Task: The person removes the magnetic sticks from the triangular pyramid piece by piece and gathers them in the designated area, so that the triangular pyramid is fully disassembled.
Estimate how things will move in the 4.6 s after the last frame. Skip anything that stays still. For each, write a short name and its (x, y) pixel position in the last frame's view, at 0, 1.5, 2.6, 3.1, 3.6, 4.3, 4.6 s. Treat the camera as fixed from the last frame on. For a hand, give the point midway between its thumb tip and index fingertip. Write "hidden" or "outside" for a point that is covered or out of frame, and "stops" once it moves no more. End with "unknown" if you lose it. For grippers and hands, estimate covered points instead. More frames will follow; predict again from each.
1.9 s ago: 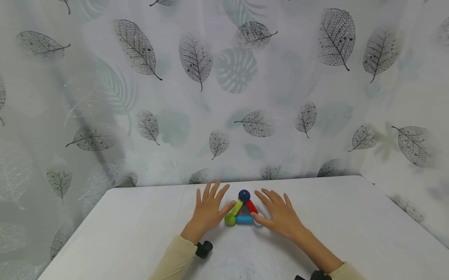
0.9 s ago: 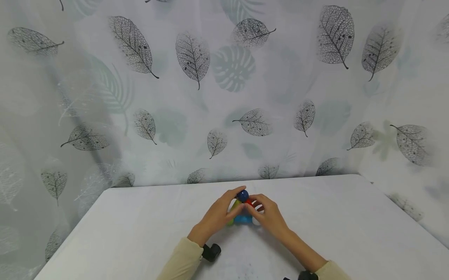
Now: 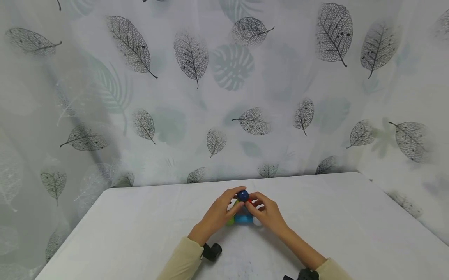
dark blue magnetic ball: (243, 195) (230, 189) (217, 197) (216, 200) stops
red magnetic stick: hidden (238, 195) (230, 198) stops
yellow-green magnetic stick: (236, 205) (231, 206) (224, 208) stops
left hand: (246, 197) (234, 190) (218, 197) (218, 200) (227, 207) stops
right hand: (248, 202) (250, 202) (250, 203) (250, 203) (248, 202) (257, 200) (263, 199)

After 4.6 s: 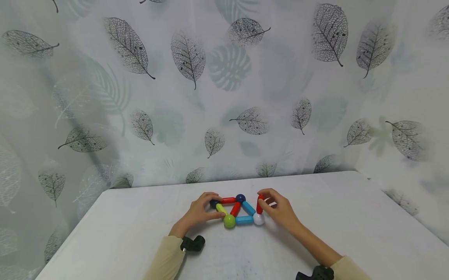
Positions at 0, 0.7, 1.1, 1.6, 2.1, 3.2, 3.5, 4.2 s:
magnetic stick-and-ball structure: (243, 212) (243, 212) (243, 213) (243, 213) (245, 213) (266, 218) (265, 220) (267, 226)
dark blue magnetic ball: (214, 203) (214, 203) (214, 203) (214, 202) (215, 201) (236, 208) stops
red magnetic stick: (227, 200) (227, 200) (227, 200) (227, 201) (229, 200) (248, 206) stops
yellow-green magnetic stick: (220, 208) (220, 209) (220, 209) (221, 210) (222, 211) (245, 218) stops
left hand: (225, 208) (225, 208) (225, 208) (223, 204) (218, 202) (239, 208) stops
right hand: (261, 198) (274, 206) (278, 217) (273, 218) (273, 216) (266, 205) (256, 205) (244, 208)

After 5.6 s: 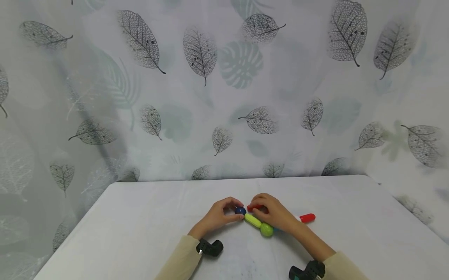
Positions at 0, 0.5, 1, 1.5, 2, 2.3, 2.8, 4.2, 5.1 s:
magnetic stick-and-ball structure: (273, 227) (278, 213) (282, 211) stops
dark blue magnetic ball: (241, 212) (240, 212) (241, 213) (241, 213) (241, 212) (242, 211) (240, 208) (218, 208) (210, 207)
left hand: (245, 212) (245, 212) (246, 214) (246, 213) (246, 213) (246, 212) (244, 209) (223, 208) (214, 207)
right hand: (253, 210) (252, 221) (252, 219) (249, 218) (249, 218) (250, 217) (250, 218) stops

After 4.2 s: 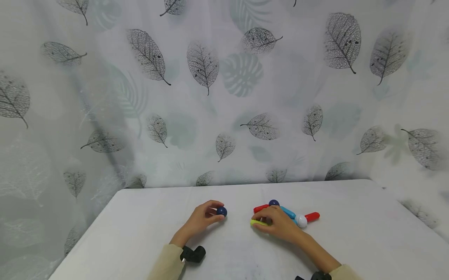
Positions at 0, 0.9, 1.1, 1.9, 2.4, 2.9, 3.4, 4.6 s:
magnetic stick-and-ball structure: (287, 215) (286, 214) (287, 214) (287, 214) (281, 221) (281, 222) (284, 231) (278, 239)
red magnetic stick: (261, 208) (261, 208) (261, 208) (261, 208) (261, 208) (261, 210) (261, 223) (254, 228)
yellow-green magnetic stick: (259, 223) (258, 223) (258, 223) (257, 225) (257, 225) (259, 227) (264, 242) (253, 249)
left hand: (226, 212) (218, 211) (218, 210) (218, 211) (219, 210) (221, 207) (226, 205) (250, 228)
right hand: (255, 223) (255, 224) (255, 224) (257, 220) (268, 208) (273, 206) (270, 214) (265, 221)

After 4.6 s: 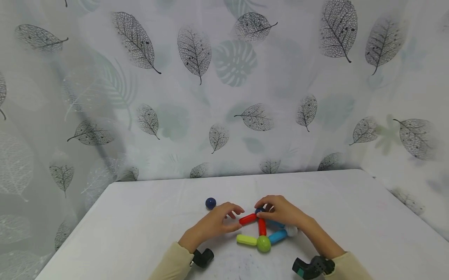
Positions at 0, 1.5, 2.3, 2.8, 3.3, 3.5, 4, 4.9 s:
magnetic stick-and-ball structure: (271, 230) (262, 235) stops
red magnetic stick: (248, 219) (238, 223) (235, 221) (224, 209) (208, 198) (203, 197) (193, 200) (195, 203)
yellow-green magnetic stick: (247, 240) (239, 250) stops
left hand: (244, 220) (244, 224) (243, 223) (231, 211) (216, 201) (210, 199) (198, 202) (202, 196)
right hand: (259, 212) (248, 218) stops

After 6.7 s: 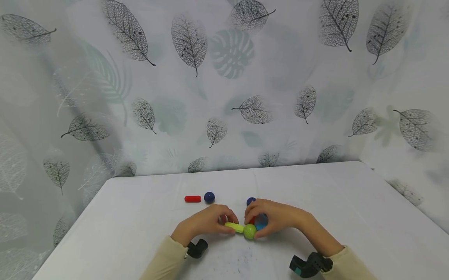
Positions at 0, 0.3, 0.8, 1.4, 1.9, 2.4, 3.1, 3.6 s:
yellow-green magnetic stick: (234, 227) (234, 225) (235, 224) (225, 224) (211, 218) (197, 211) (190, 208) (188, 208)
left hand: (238, 230) (241, 229) (244, 227) (233, 228) (218, 222) (203, 213) (195, 211) (194, 210)
right hand: (252, 233) (250, 229) (249, 229) (250, 230) (249, 230) (250, 230) (250, 230) (247, 224)

